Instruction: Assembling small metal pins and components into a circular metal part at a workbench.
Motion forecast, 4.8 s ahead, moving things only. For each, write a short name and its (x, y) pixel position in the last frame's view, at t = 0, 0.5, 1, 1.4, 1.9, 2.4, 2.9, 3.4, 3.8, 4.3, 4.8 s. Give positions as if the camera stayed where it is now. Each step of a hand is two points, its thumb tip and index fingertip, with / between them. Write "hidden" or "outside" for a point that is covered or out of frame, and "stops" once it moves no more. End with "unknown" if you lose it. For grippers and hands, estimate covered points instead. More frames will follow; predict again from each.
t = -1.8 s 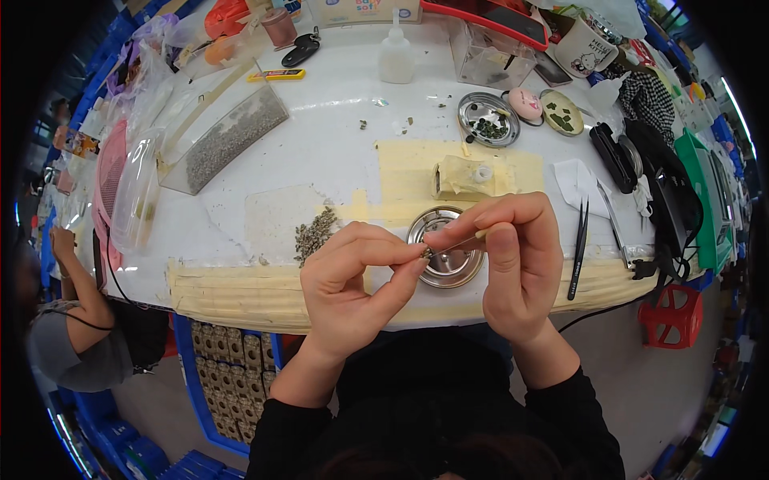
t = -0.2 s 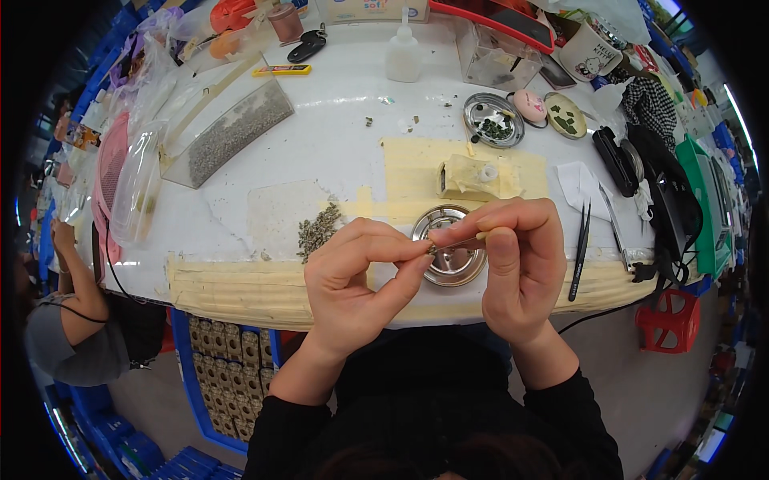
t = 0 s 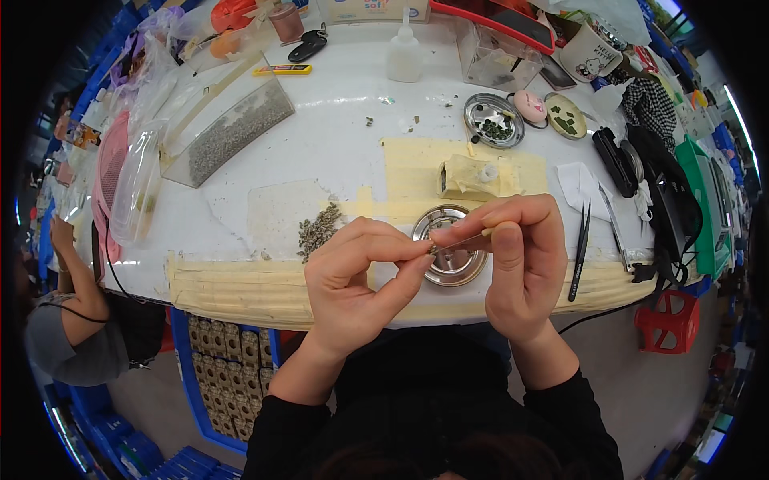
glue needle with tan handle: (466, 239) (504, 165) (503, 171) (503, 171) (503, 171) (503, 171) (503, 171) (503, 171) (503, 171) (503, 171) (512, 175)
small metal jewelry piece: (433, 250) (425, 246) (417, 249) (417, 246) (421, 244) (426, 253) (428, 249) (435, 259) (438, 257) (431, 252) (431, 247)
left hand: (420, 261)/(423, 245) (416, 259)/(416, 244) (409, 256)/(406, 241) (410, 253)/(409, 239) (412, 254)/(411, 239) (415, 258)/(418, 244) (417, 258)/(419, 242) (422, 264)/(425, 249) (426, 263)/(428, 247) (421, 257)/(421, 243) (421, 252)/(421, 239)
right hand: (503, 226)/(489, 216) (515, 157)/(523, 154) (454, 265)/(415, 247) (446, 281)/(430, 235) (475, 279)/(442, 239) (452, 267)/(421, 246) (446, 267)/(440, 248) (445, 263)/(435, 254) (443, 260)/(448, 256) (523, 186)/(528, 167) (522, 184)/(533, 177)

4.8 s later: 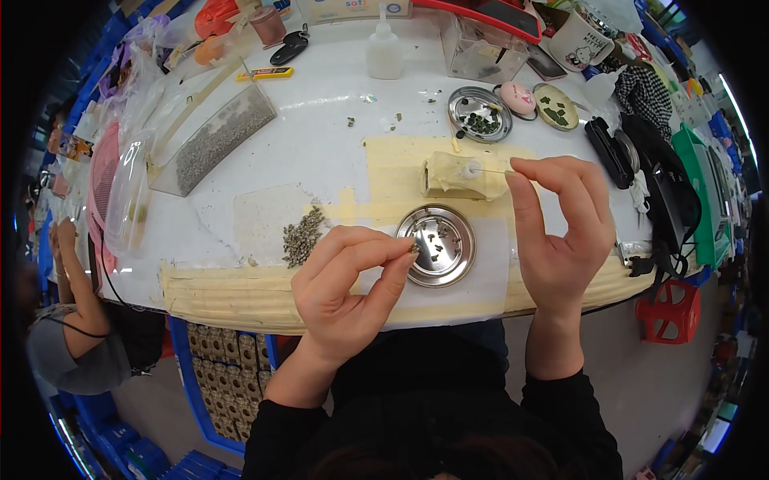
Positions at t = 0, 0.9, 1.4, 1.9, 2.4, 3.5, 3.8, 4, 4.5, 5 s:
glue needle with tan handle: (496, 172) (452, 241) (502, 163) (487, 167) stops
small metal jewelry piece: (415, 248) (416, 249) (416, 249) (411, 251) (421, 250) (418, 241) (433, 250) (427, 252) (428, 253) (418, 249)
right hand: (508, 181)/(519, 173) (478, 231)/(469, 221) (513, 159)/(522, 160) (453, 247)/(442, 228) (427, 263)/(427, 244) (429, 260)/(425, 235) (428, 265)/(432, 245) (422, 272)/(423, 254) (427, 266)/(428, 236) (424, 267)/(420, 237)

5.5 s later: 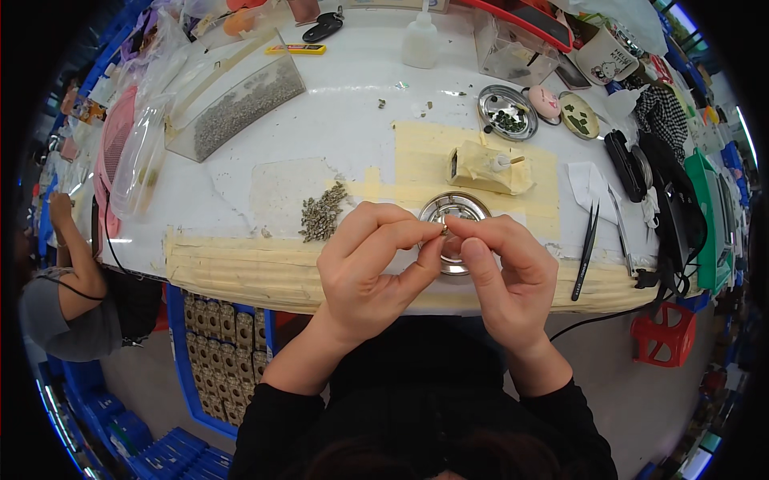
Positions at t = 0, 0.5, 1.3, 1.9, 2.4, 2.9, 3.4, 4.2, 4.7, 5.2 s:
small metal jewelry piece: (445, 229) (453, 231) (453, 235) (458, 246) (459, 244) (459, 243) (459, 237) (457, 241) (456, 242) (447, 250)
left hand: (432, 239)/(432, 226) (437, 241)/(441, 228) (437, 242)/(442, 229) (441, 251)/(447, 238) (434, 241)/(432, 226) (440, 252)/(447, 236) (443, 243)/(450, 230) (441, 247)/(449, 232) (443, 248)/(449, 232) (434, 252)/(439, 236)
right hand: (454, 249)/(449, 219) (451, 243)/(458, 232) (455, 247)/(460, 232) (462, 242)/(458, 240) (446, 252)/(452, 231) (457, 247)/(460, 244) (461, 242)/(463, 237) (461, 242)/(458, 243) (461, 238)/(469, 239) (455, 245)/(442, 243)

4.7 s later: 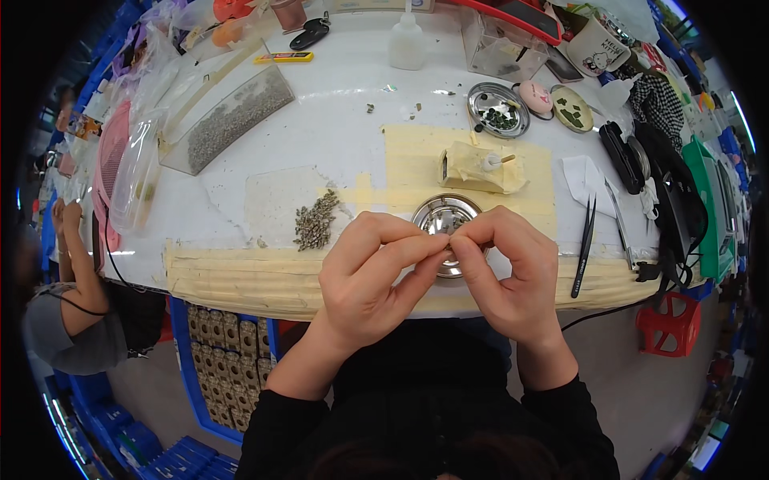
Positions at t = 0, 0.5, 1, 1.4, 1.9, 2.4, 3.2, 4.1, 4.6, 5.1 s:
small metal jewelry piece: (449, 245) (440, 254) (431, 241) (429, 249) hidden hidden (446, 245) stops
left hand: (437, 251)/(441, 235) (427, 256)/(431, 240) (421, 243)/(423, 226) (419, 253)/(421, 237) (426, 262)/(440, 244) (425, 243)/(425, 227) (430, 249)/(434, 233) (427, 244)/(426, 228) (430, 246)/(433, 230) (429, 248)/(434, 233)
right hand: (454, 241)/(462, 241) (447, 248)/(435, 246) (442, 259)/(440, 238) (456, 263)/(429, 235) (452, 259)/(446, 243) (439, 253)/(444, 230) (448, 257)/(444, 234) stops

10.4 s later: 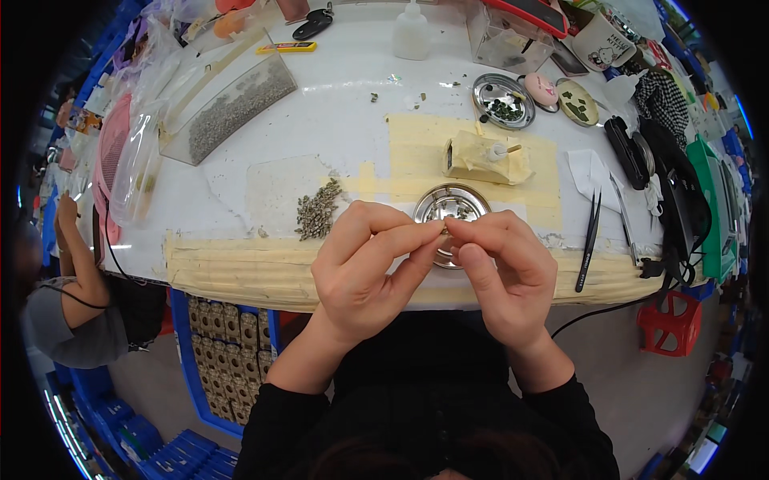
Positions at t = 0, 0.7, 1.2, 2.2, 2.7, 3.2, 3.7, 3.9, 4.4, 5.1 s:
small metal jewelry piece: hidden hidden hidden hidden (368, 217) (434, 221) (435, 231) (435, 229) (436, 230) (439, 236)
left hand: (427, 237)/(431, 223) (424, 230)/(429, 212) (392, 210)/(388, 198) (329, 225)/(322, 218) (355, 223)/(351, 214) (419, 233)/(416, 195) (420, 244)/(428, 226) stops
right hand: (456, 251)/(451, 221) (496, 229)/(483, 195) (520, 227)/(517, 202) (520, 232)/(512, 212) (490, 244)/(489, 223) (444, 230)/(445, 212) (446, 235)/(443, 218) (445, 236)/(444, 217) (444, 233)/(449, 224) (447, 235)/(450, 229)

